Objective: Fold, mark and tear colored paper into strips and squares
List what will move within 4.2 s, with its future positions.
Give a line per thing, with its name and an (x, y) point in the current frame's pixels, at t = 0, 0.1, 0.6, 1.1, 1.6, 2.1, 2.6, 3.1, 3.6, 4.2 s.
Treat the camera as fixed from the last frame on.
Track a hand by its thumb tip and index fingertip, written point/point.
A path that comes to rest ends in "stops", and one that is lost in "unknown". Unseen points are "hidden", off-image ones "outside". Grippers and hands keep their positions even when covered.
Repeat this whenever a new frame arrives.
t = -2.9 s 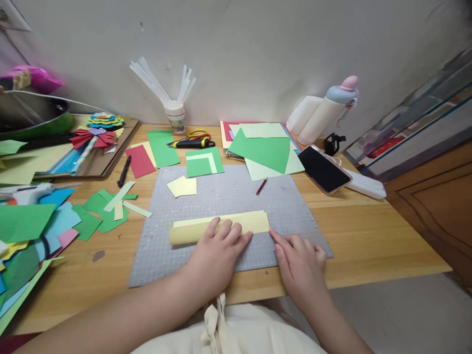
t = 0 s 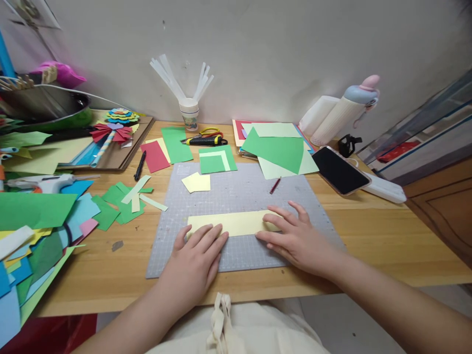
pale yellow paper strip (main piece): (234, 223) (234, 223) (236, 223) (236, 221) (235, 223) (235, 224) (235, 224) (251, 248) (264, 245) (268, 175)
left hand: (220, 251)/(230, 236) (218, 251)/(230, 236) (220, 254)/(233, 238) (225, 252)/(245, 239) (187, 252)/(214, 241) (151, 266)/(186, 247) (207, 234)/(203, 223) (211, 232)/(213, 244) (225, 211)/(230, 219) (236, 213)/(237, 216)
right hand: (268, 242)/(258, 238) (275, 241)/(266, 237) (304, 232)/(295, 230) (283, 243)/(272, 234) (284, 242)/(272, 235) (284, 243)/(272, 236) (282, 243)/(271, 235) (296, 227)/(289, 211) (241, 210)/(232, 199) (296, 184)/(275, 170)

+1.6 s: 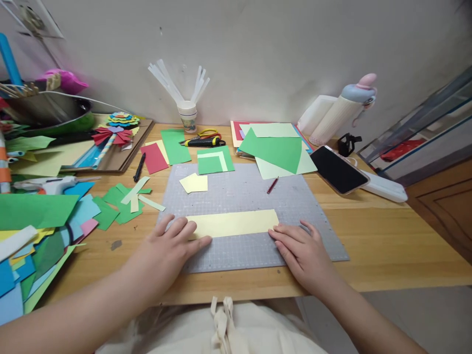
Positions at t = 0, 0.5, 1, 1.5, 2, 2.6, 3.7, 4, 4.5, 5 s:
pale yellow paper strip (main piece): (232, 223) (231, 224) (231, 225) (245, 248) (258, 245) (258, 175) (260, 244) (258, 247) (229, 237) (228, 229)
left hand: (183, 252)/(210, 241) (148, 265)/(183, 246) (203, 234)/(200, 223) (206, 231)/(208, 243) (219, 211)/(225, 219) (230, 212)/(232, 216) (211, 229)/(233, 212) (219, 239)/(233, 239) (217, 256)/(222, 256) (193, 238)/(186, 245)
right hand: (280, 242)/(269, 235) (280, 243)/(268, 236) (278, 243)/(268, 235) (291, 227)/(284, 210) (235, 210)/(227, 200) (281, 183)/(261, 170) (274, 252)/(272, 253) (276, 228)/(269, 223) (266, 263)/(251, 249) (274, 228)/(281, 238)

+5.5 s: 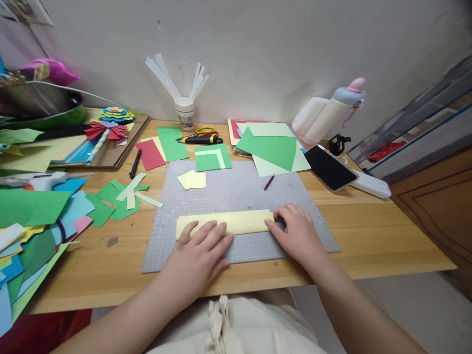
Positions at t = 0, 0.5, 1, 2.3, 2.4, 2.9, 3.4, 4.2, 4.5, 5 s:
pale yellow paper strip (main piece): (226, 221) (227, 222) (226, 224) (235, 223) (229, 229) (230, 234) (231, 233) stops
left hand: (228, 256)/(233, 239) (231, 257)/(235, 236) (176, 252)/(179, 245) (210, 193)/(224, 193) (219, 196)/(228, 192) (226, 194)/(233, 181) (226, 195)/(231, 182) (226, 205)/(231, 189) (226, 213)/(231, 196) (224, 210)/(230, 193)
right hand: (269, 219)/(274, 220) (243, 252)/(236, 234) (288, 240)/(276, 232) (243, 185)/(244, 170) (243, 189)/(244, 172) (246, 180)/(242, 170) (247, 180)/(248, 172) (249, 196)/(252, 180) (248, 205)/(249, 184) (247, 213)/(250, 192)

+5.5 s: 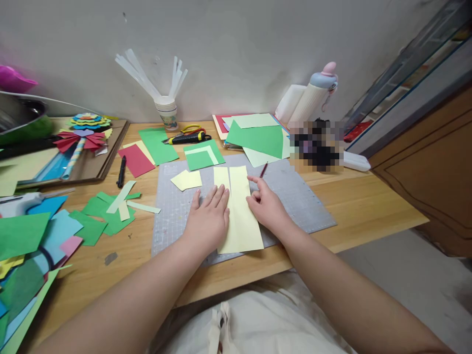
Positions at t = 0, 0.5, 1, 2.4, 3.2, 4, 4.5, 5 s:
pale yellow paper strip (main piece): (243, 208) (244, 208) (245, 208) (245, 207) (255, 209) (248, 194) (253, 205) (253, 205)
pale yellow paper strip (second piece): (222, 192) (222, 190) (223, 192) (224, 198) (226, 205) stops
left hand: (227, 208)/(230, 191) (228, 214)/(230, 196) (230, 220)/(231, 201) (232, 231)/(233, 210) (228, 227)/(230, 206) (217, 203)/(214, 189) (219, 194)/(214, 180) (222, 188)/(216, 174)
right hand: (250, 198)/(247, 179) (253, 208)/(254, 195) (256, 215)/(253, 203) (270, 208)/(267, 199) (266, 226)/(255, 211) (251, 218)/(243, 228) stops

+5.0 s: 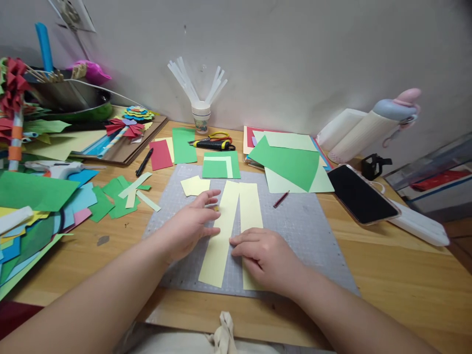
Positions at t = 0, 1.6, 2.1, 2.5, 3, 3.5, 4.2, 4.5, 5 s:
pale yellow paper strip (main piece): (251, 222) (251, 222) (251, 222) (251, 222) (254, 238) (257, 215) (221, 246) (211, 245) (200, 250)
pale yellow paper strip (second piece): (222, 232) hidden (25, 181) stops
short red pencil: (281, 200) (281, 200) (277, 203) (281, 202) (269, 209) (298, 192) (273, 208) (272, 214) (281, 203)
right hand: (245, 253)/(230, 260) (272, 210)/(265, 205) (279, 200)/(275, 197) (287, 204)/(280, 201) (275, 210)/(268, 208) (296, 184)/(300, 186) (254, 218)/(262, 207) (250, 226)/(258, 215) (267, 202)/(266, 196)

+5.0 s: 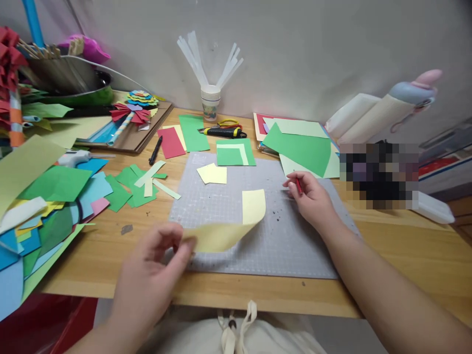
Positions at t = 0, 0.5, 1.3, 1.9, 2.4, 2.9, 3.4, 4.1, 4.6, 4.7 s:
pale yellow paper strip (main piece): (235, 232) (204, 190) (244, 207) stops
short red pencil: (299, 188) (287, 197) (285, 191) stops
left hand: (190, 241)/(188, 233) (196, 240)/(190, 217) (250, 245)/(249, 242) (242, 220)/(235, 220) (244, 217)/(238, 217) (240, 215)/(237, 216) (240, 215)/(237, 217) (237, 207)/(239, 211) stops
right hand: (289, 185)/(286, 180) (282, 203)/(271, 186) (266, 238)/(257, 242) (256, 247)/(242, 236) (257, 250)/(244, 242) (260, 254)/(242, 245) (261, 255)/(241, 245) (261, 255)/(241, 244) (259, 253)/(241, 245) (258, 252)/(241, 245)

